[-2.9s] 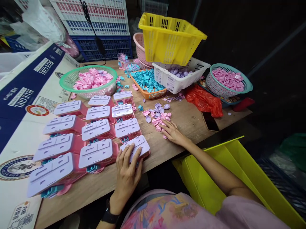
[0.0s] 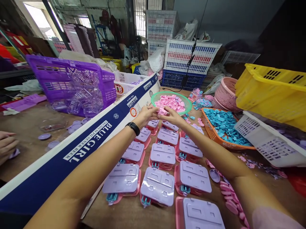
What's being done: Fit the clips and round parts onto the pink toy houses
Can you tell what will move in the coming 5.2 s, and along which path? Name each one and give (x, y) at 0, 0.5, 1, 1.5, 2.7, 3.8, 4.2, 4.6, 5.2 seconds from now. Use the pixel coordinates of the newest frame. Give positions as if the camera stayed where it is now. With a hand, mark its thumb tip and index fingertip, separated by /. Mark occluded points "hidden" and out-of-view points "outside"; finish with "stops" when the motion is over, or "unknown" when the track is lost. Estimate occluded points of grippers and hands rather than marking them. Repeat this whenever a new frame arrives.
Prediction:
handful of pink clips: (163, 112) (161, 115) hidden hidden (165, 127) hidden hidden hidden (150, 134)
pink plastic clip: hidden hidden hidden hidden (149, 122) (139, 125) (137, 125) (136, 127) hidden
left hand: (162, 108)/(158, 110) (152, 112)/(150, 115) (147, 115)/(146, 116) (149, 115)/(147, 115) (148, 122)/(149, 123) (135, 126)/(134, 124) (140, 125)/(137, 125) (139, 127)/(136, 126) (143, 134)/(141, 131)
right hand: (158, 116)/(161, 112) (157, 112)/(159, 114) (151, 114)/(152, 116) (152, 113)/(152, 114) (157, 120)/(155, 119) (144, 123)/(144, 123) (137, 125)/(140, 123) (138, 126)/(138, 123) (141, 124)/(138, 128)

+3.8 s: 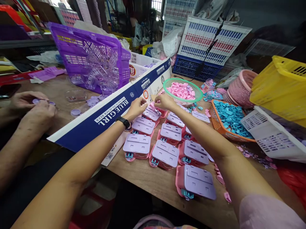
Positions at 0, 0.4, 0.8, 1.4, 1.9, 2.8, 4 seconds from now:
handful of pink clips: hidden hidden hidden (162, 113) (157, 123) hidden (157, 127)
pink plastic clip: hidden hidden hidden (156, 109) (146, 113) (142, 118) hidden
left hand: (148, 106)/(147, 104) (152, 106)/(149, 106) (150, 108)/(148, 106) (158, 111)/(155, 109) (148, 116)/(143, 113) (141, 116)/(140, 117) (156, 134)/(155, 129)
right hand: (156, 104)/(155, 104) (149, 106)/(152, 105) (150, 107)/(150, 104) (156, 103)/(152, 106) (148, 116)/(149, 117) (142, 115)/(143, 115) (155, 108)/(148, 115)

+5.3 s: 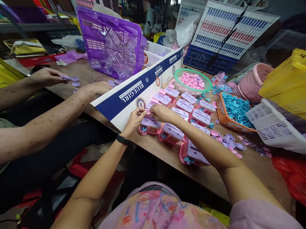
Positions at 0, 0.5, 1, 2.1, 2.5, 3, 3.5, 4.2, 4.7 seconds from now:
left hand: (149, 111)/(147, 112) (149, 112)/(143, 108) unknown
right hand: (151, 114)/(153, 115) (163, 109)/(162, 106) (228, 117)/(224, 118) (191, 90)/(189, 93) (191, 92)/(189, 93) (198, 86)/(197, 87) (192, 90)/(192, 86) (201, 82)/(203, 79) (206, 91)/(206, 92)

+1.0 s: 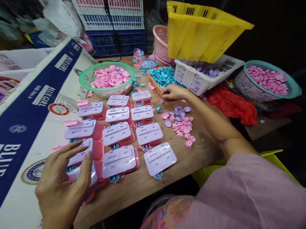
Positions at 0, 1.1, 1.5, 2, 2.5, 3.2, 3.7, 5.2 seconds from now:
right hand: (163, 96)/(162, 99) (114, 92)/(115, 95) (116, 93)/(116, 95) (118, 82)/(119, 83) (119, 87)/(116, 84) (115, 77)/(114, 73) (125, 85)/(127, 85) (131, 91)/(138, 93)

